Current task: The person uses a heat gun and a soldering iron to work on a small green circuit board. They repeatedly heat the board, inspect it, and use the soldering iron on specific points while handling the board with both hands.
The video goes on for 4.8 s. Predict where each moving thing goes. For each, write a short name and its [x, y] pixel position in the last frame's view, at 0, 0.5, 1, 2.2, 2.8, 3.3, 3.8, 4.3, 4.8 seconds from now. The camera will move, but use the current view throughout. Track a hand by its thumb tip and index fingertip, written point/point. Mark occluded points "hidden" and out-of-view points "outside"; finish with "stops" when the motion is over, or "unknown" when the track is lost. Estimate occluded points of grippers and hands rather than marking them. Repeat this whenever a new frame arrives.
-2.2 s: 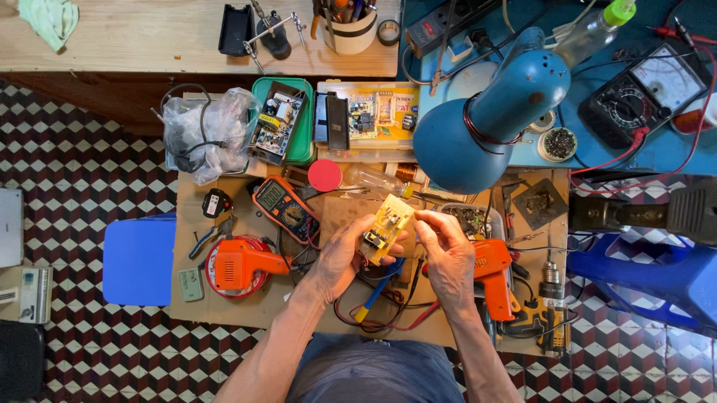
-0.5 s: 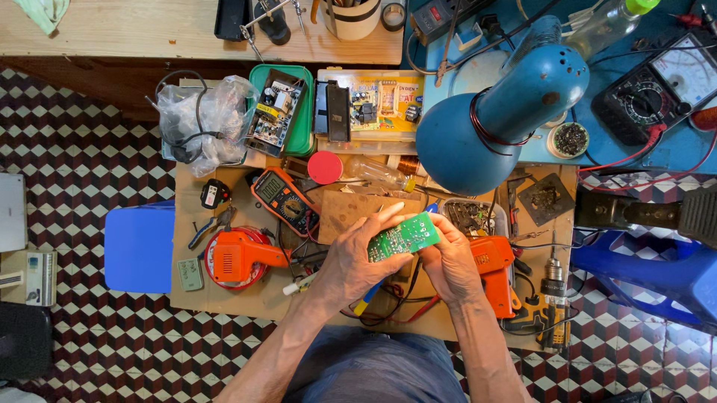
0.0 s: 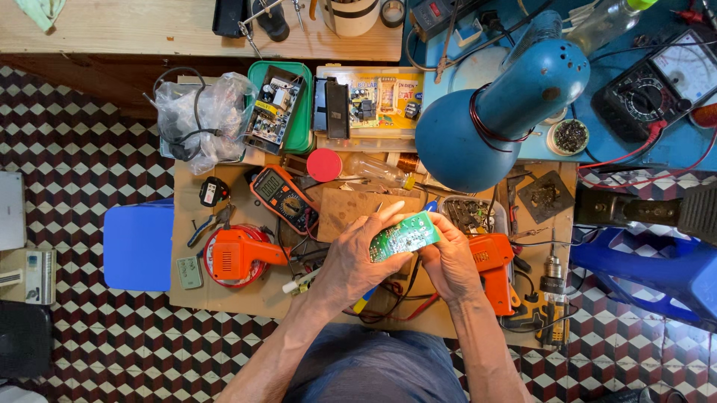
small green and yellow circuit board: [403, 236] [403, 237] [398, 233] [348, 221] [351, 222] [355, 222] [356, 226] stops
left hand: [409, 260]/[400, 202] [406, 257]/[402, 207] [397, 246]/[398, 214] [329, 214]/[356, 212] [331, 214]/[357, 211] [339, 217]/[359, 215] [334, 215]/[363, 212] stops
right hand: [430, 223]/[420, 219] [428, 222]/[416, 217] [425, 222]/[415, 215] [391, 235]/[392, 229] stops

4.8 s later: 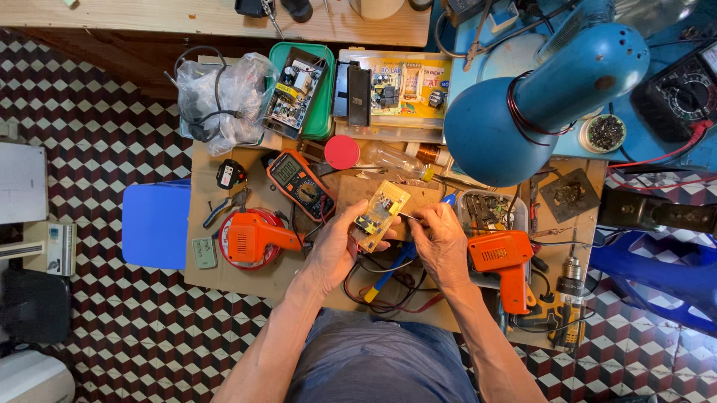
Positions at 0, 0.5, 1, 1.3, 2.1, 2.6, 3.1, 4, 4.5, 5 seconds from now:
small green and yellow circuit board: [380, 215] [380, 215] [379, 213] [380, 212] [382, 211] [381, 209] [381, 210] [383, 209] [411, 195] [431, 198]
left hand: [359, 202]/[387, 203] [358, 200]/[385, 204] [360, 198]/[387, 202] [362, 200]/[386, 202] [367, 204]/[385, 201] [365, 203]/[384, 200] [366, 205]/[383, 201] [370, 206]/[387, 202] [389, 203]/[404, 185] [415, 184]/[434, 180]
right hand: [411, 222]/[415, 215] [411, 221]/[415, 215] [411, 222]/[415, 216] [411, 222]/[415, 216] [411, 222]/[415, 216] [412, 223]/[416, 217] [412, 223]/[416, 216] [412, 223]/[416, 217] [430, 218]/[436, 200] [443, 207]/[438, 200]

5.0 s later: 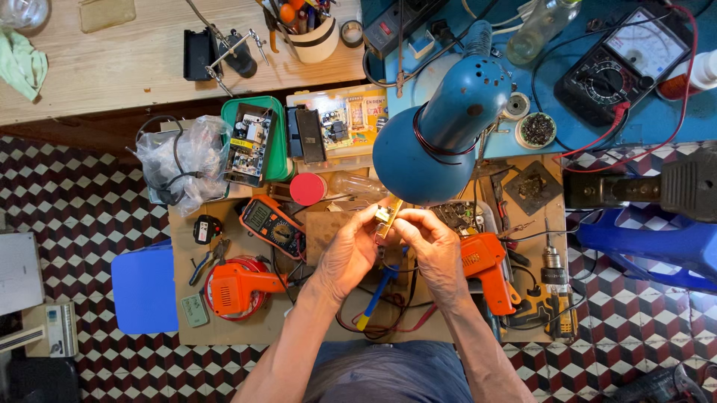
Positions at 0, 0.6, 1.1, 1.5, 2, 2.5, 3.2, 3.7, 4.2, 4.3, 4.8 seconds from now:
small green and yellow circuit board: [388, 218] [384, 215] [363, 208] [359, 214] [359, 215] [361, 216] [363, 220] [361, 228] [352, 226] [348, 227] [346, 232]
left hand: [370, 208]/[390, 199] [364, 210]/[382, 201] [355, 218]/[352, 203] [339, 217]/[348, 213] [341, 224]/[346, 215] [342, 226]/[349, 216] [346, 232]/[356, 224] [343, 234]/[353, 221] [346, 228]/[356, 227] [339, 225]/[354, 226] [329, 225]/[356, 224]
right hand: [400, 225]/[395, 219] [392, 228]/[388, 220] [387, 235]/[380, 226] [378, 244]/[376, 231] [379, 246]/[378, 233] [378, 248]/[378, 234] [381, 252]/[381, 238] [383, 238]/[381, 227] [343, 271]/[346, 248] [336, 274]/[338, 252] [333, 282]/[333, 258]

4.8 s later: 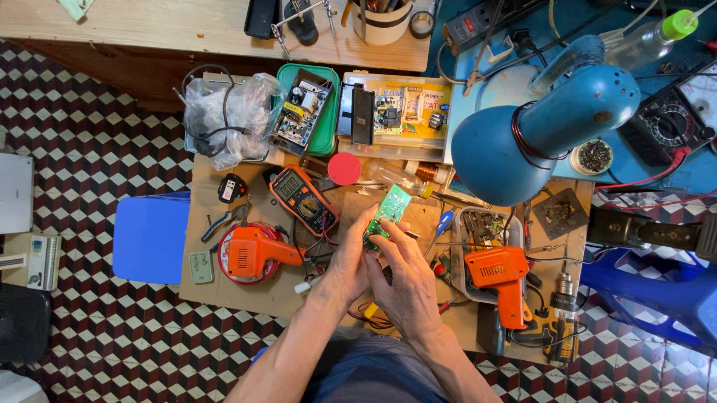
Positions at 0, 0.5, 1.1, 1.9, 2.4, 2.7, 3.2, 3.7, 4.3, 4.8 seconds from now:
small green and yellow circuit board: [388, 215] [385, 217] [369, 213] [385, 216] [395, 225] [399, 228] [401, 228] [402, 230] [384, 238] [384, 238]
blue desoldering pump with yellow plunger: [441, 226] [441, 226] [441, 226] [441, 226] [441, 226] [441, 226] [441, 226] [416, 270] [479, 347] [461, 366]
left hand: [370, 206]/[394, 209] [370, 205]/[393, 211] [380, 216]/[373, 202] [391, 230]/[384, 201] [401, 247]/[391, 199] [401, 246]/[393, 206] [396, 242]/[400, 200] [406, 244]/[408, 214] [422, 287]/[426, 257] [407, 293]/[420, 265]
right hand: [369, 262]/[375, 238] [376, 268]/[386, 240] [416, 241]/[424, 224] [404, 240]/[403, 231] [410, 242]/[412, 229] [411, 243]/[414, 235] [428, 267]/[430, 262] [399, 283]/[396, 288] [476, 383]/[476, 368] outside/[502, 378]

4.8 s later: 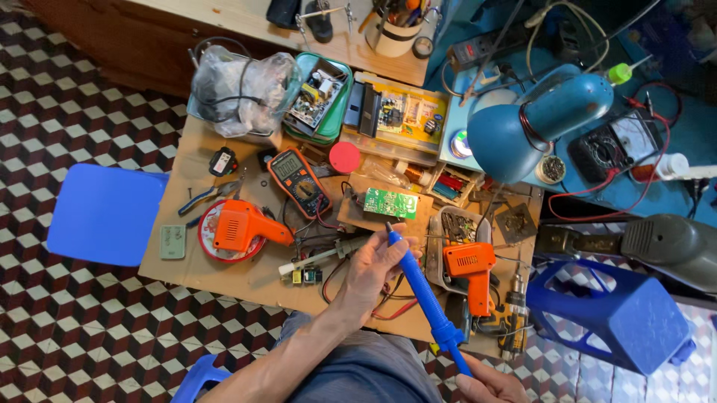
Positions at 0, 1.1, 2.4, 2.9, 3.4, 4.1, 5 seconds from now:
blue desoldering pump with yellow plunger: [437, 316] [357, 284] [375, 282] [369, 277] [412, 295] [424, 287] [423, 284]
left hand: [399, 242]/[405, 228] [312, 212]/[328, 215] [329, 210]/[341, 214] [322, 216]/[328, 219] [322, 223]/[334, 231] [415, 279]/[423, 254] [422, 292]/[432, 273]
right hand: [461, 374]/[457, 355] [350, 317]/[359, 282] [414, 270]/[383, 270] [415, 253]/[377, 266] [417, 295]/[413, 266] [442, 285]/[435, 290] [434, 281]/[416, 272]

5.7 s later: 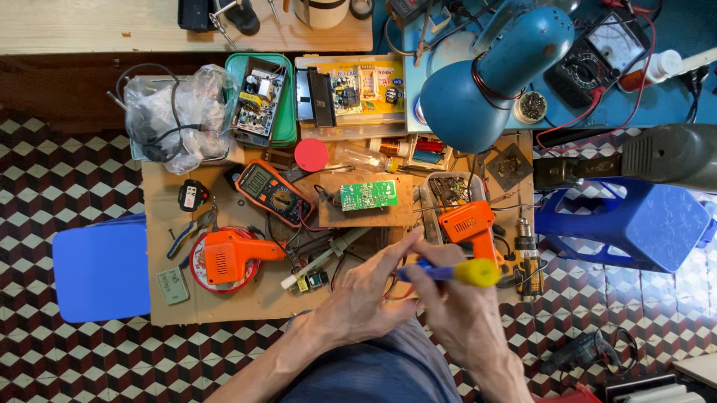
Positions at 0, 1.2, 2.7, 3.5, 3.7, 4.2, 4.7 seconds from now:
blue desoldering pump with yellow plunger: [440, 273] [270, 127] [279, 139] [272, 142] [256, 150] [253, 143] [316, 156]
orange soldering gun: [469, 224] [523, 253] [440, 227] [457, 234] [504, 234] [570, 140] [573, 146]
left hand: [411, 305]/[407, 235] [307, 122]/[301, 107] [318, 127]/[309, 128] [311, 126]/[301, 126] [293, 133]/[283, 134] [297, 130]/[285, 130] [334, 176]/[322, 162]
right hand: [412, 265]/[421, 238] [495, 266]/[512, 246] [404, 237]/[419, 218] [418, 239]/[428, 223] [464, 228]/[469, 219] [529, 139]/[534, 149] [527, 144]/[538, 146]

